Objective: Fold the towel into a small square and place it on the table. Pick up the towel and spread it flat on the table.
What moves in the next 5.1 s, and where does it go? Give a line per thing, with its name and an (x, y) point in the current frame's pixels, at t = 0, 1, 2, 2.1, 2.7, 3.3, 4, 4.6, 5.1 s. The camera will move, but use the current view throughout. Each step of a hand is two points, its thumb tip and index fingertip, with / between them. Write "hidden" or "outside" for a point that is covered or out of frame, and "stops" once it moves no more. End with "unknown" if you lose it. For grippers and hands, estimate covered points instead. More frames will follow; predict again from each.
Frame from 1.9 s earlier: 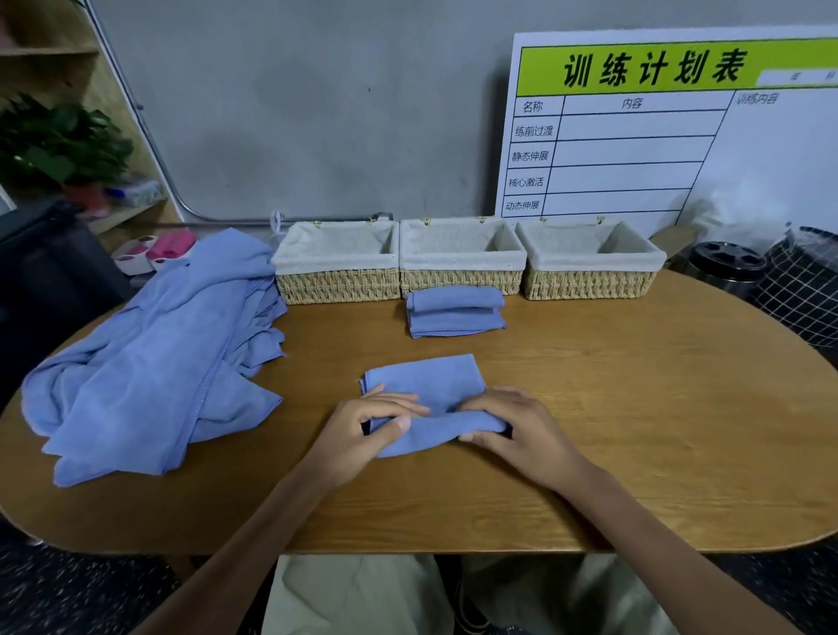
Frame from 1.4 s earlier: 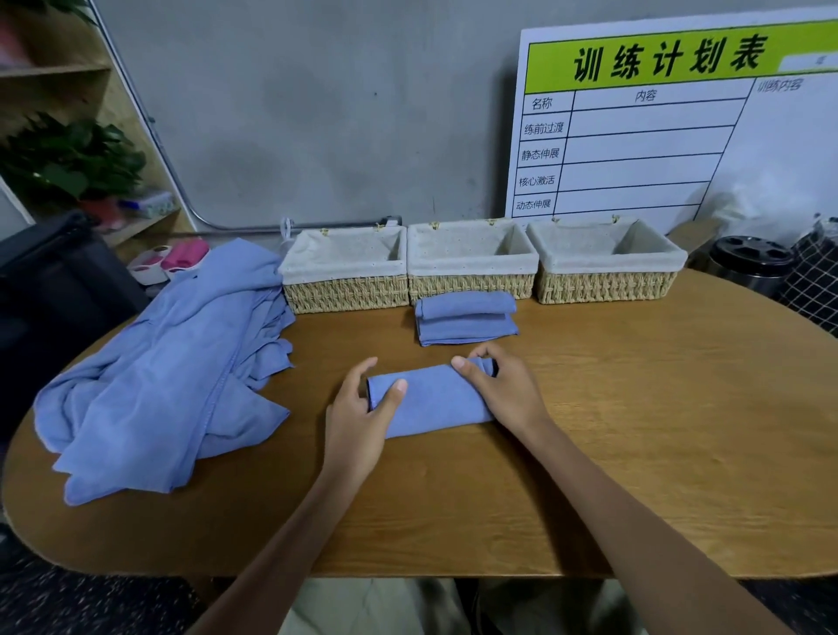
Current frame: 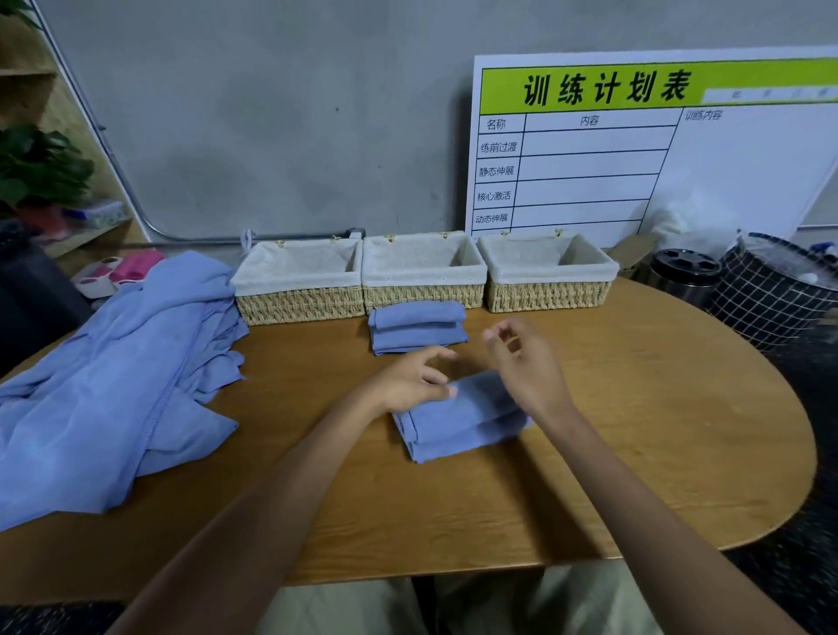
blue towel: (462, 418) (509, 399) (503, 326) (504, 325) (516, 320) stops
blue towel: (105, 393) (105, 393) (105, 393) (105, 393) (105, 393) (158, 392) (144, 368) (348, 324) (417, 413)
left hand: (458, 392)/(456, 359) (493, 374)/(487, 350) (490, 305)/(482, 305) (489, 305)/(486, 305) (265, 349)/(278, 345) (156, 353)/(163, 347) (146, 332)/(144, 327) (330, 283)/(325, 291) (440, 317)/(446, 332)
right hand: (488, 332)/(490, 342) (537, 364)/(538, 358) (525, 296)/(541, 310) (531, 293)/(540, 310) (394, 328)/(394, 328) (182, 306)/(185, 293) (167, 239)/(178, 253) (349, 225)/(359, 240) (441, 301)/(464, 325)

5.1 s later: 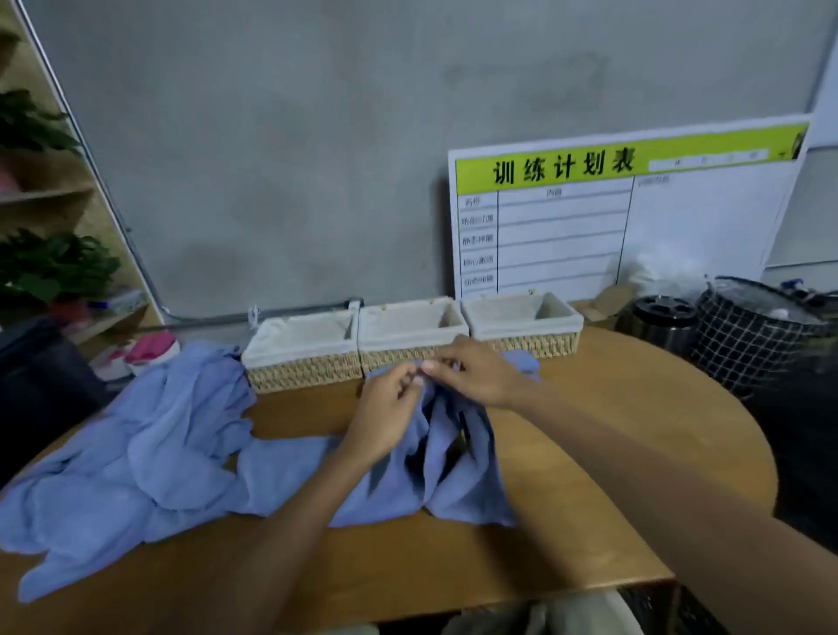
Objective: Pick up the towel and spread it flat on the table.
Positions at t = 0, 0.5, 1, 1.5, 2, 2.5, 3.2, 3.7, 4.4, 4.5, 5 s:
blue towel: (406, 465) (394, 457) (379, 432) (393, 320) (392, 280) (431, 429) (451, 525) (445, 520) (451, 515) (456, 517) (451, 509)
left hand: (422, 378)/(427, 390) (407, 371)/(396, 373) (319, 366)/(310, 373) (206, 224)/(197, 243) (115, 149)/(141, 151) (274, 285)/(262, 297) (341, 451)/(346, 450) (330, 457)/(313, 436) (356, 472)/(338, 439) (353, 464)/(336, 438) (334, 480)/(326, 464)
right hand: (420, 363)/(442, 383) (449, 370)/(445, 380) (454, 354)/(467, 367) (480, 185)/(538, 216) (521, 108)/(609, 153) (523, 257)/(580, 263) (525, 402)/(536, 406) (538, 416)/(537, 405) (536, 424)/(534, 402) (539, 413)/(539, 406) (553, 438)/(549, 422)

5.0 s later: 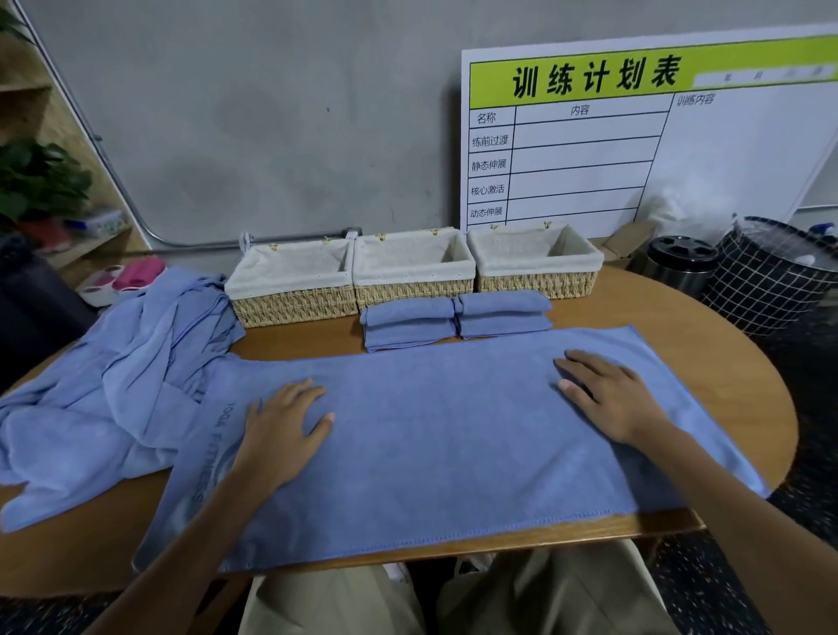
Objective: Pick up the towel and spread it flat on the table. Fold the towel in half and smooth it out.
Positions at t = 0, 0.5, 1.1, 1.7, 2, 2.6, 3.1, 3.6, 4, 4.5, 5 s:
blue towel: (448, 443) (440, 447) (450, 461) (439, 428) (443, 428) (438, 412) (443, 428) (438, 426) (441, 417) (441, 424) (445, 423)
left hand: (328, 415)/(320, 397) (314, 357)/(317, 361) (310, 406)/(303, 415) (306, 400)/(297, 401) (304, 427)/(297, 428) (299, 420)/(297, 417) (284, 450)/(289, 442) (291, 473)/(300, 461) (295, 463)/(306, 451) (283, 490)/(298, 477) (200, 407)/(214, 399)
right hand: (563, 381)/(558, 363) (567, 333)/(566, 331) (596, 362)/(596, 368) (612, 363)/(612, 369) (617, 382)/(619, 386) (616, 375)/(616, 382) (634, 411)/(635, 414) (628, 427)/(629, 430) (642, 426)/(642, 424) (646, 408)/(655, 416) (273, 472)/(291, 459)

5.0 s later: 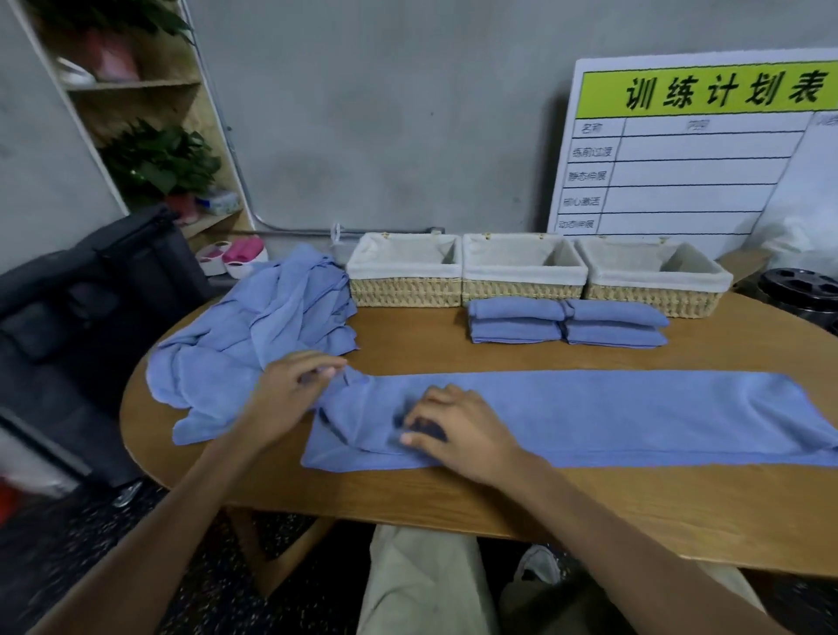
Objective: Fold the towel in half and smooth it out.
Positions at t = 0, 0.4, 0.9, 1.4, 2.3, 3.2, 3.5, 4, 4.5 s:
blue towel: (563, 418) (520, 414) (492, 416) (485, 419) (555, 414) (551, 414) (551, 415) (545, 421) (553, 422)
left hand: (338, 367)/(347, 362) (342, 388)/(353, 373) (315, 375)/(321, 369) (322, 373)/(325, 373) (424, 443)/(428, 396) (401, 422)/(394, 440) (412, 451)/(399, 458) (496, 435)/(480, 383) (534, 457)/(527, 452)
right hand: (403, 434)/(409, 427) (333, 448)/(364, 432) (354, 420)/(365, 425) (331, 460)/(334, 457) (452, 447)/(452, 430) (459, 427)/(467, 434) (471, 440)/(472, 446) (573, 412)/(559, 378) (583, 454)/(582, 443)

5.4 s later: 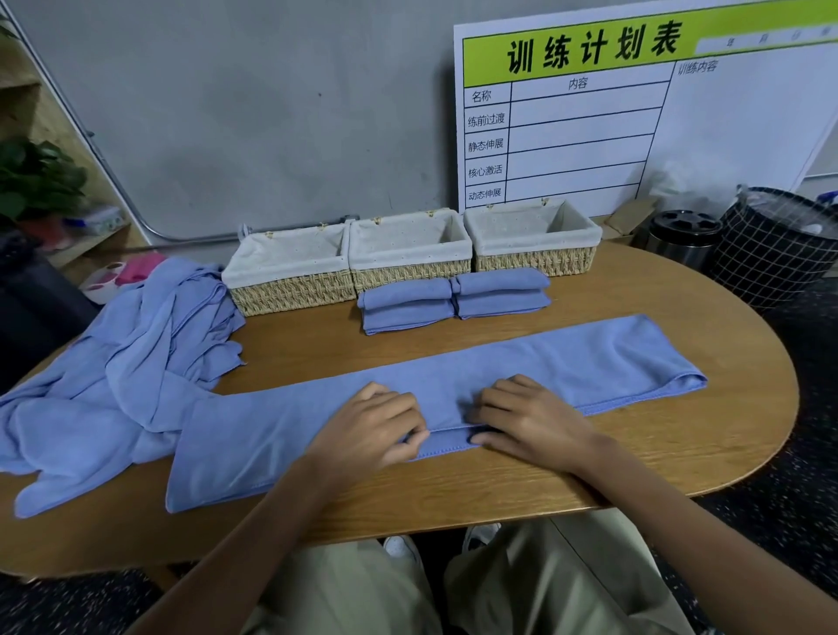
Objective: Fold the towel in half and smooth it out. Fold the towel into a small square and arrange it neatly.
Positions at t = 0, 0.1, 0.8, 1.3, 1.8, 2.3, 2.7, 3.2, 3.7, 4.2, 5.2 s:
blue towel: (445, 403) (446, 403) (416, 410) (508, 399) (542, 396) (558, 394) (507, 392) (348, 422) (341, 428) (382, 408) (394, 405)
left hand: (420, 420)/(409, 431) (418, 425)/(407, 436) (521, 402)/(531, 383) (630, 327)/(622, 320) (673, 317)/(673, 304) (676, 304)/(677, 291) (624, 266)/(631, 254) (324, 261)/(329, 244) (170, 385)/(198, 376) (384, 413)/(369, 370) (337, 414)/(313, 371)
right hand: (472, 429)/(475, 416) (485, 419)/(483, 411) (603, 360)/(607, 369) (672, 356)/(692, 354) (654, 332)/(682, 346) (714, 346)/(724, 364) (665, 309)/(671, 332) (336, 318)/(350, 336) (221, 399)/(252, 423) (400, 389)/(410, 352) (472, 368)/(491, 364)

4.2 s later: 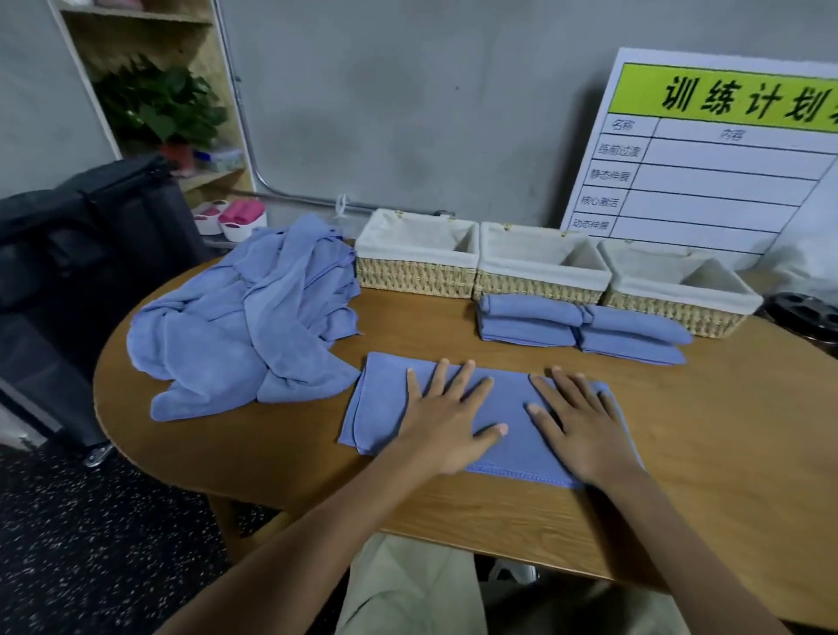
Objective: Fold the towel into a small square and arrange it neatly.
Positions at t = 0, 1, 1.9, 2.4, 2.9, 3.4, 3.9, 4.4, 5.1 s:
blue towel: (498, 419) (508, 420) (592, 440) (589, 430) (517, 404) (510, 429) (521, 423) (529, 415) (534, 414)
left hand: (503, 426)/(488, 376) (457, 413)/(430, 361) (692, 400)/(685, 400) (669, 342)/(682, 343) (482, 280)/(503, 319) (511, 380)/(518, 362) (537, 426)/(519, 367) (528, 437)/(539, 427) (507, 431)/(528, 400)
right hand: (535, 408)/(533, 370) (599, 407)/(617, 409) (713, 440)/(744, 446) (712, 427)/(751, 407) (489, 415)/(489, 408) (523, 392)/(522, 374) (546, 407)/(541, 377) (566, 451)/(583, 454) (547, 478)/(546, 431)

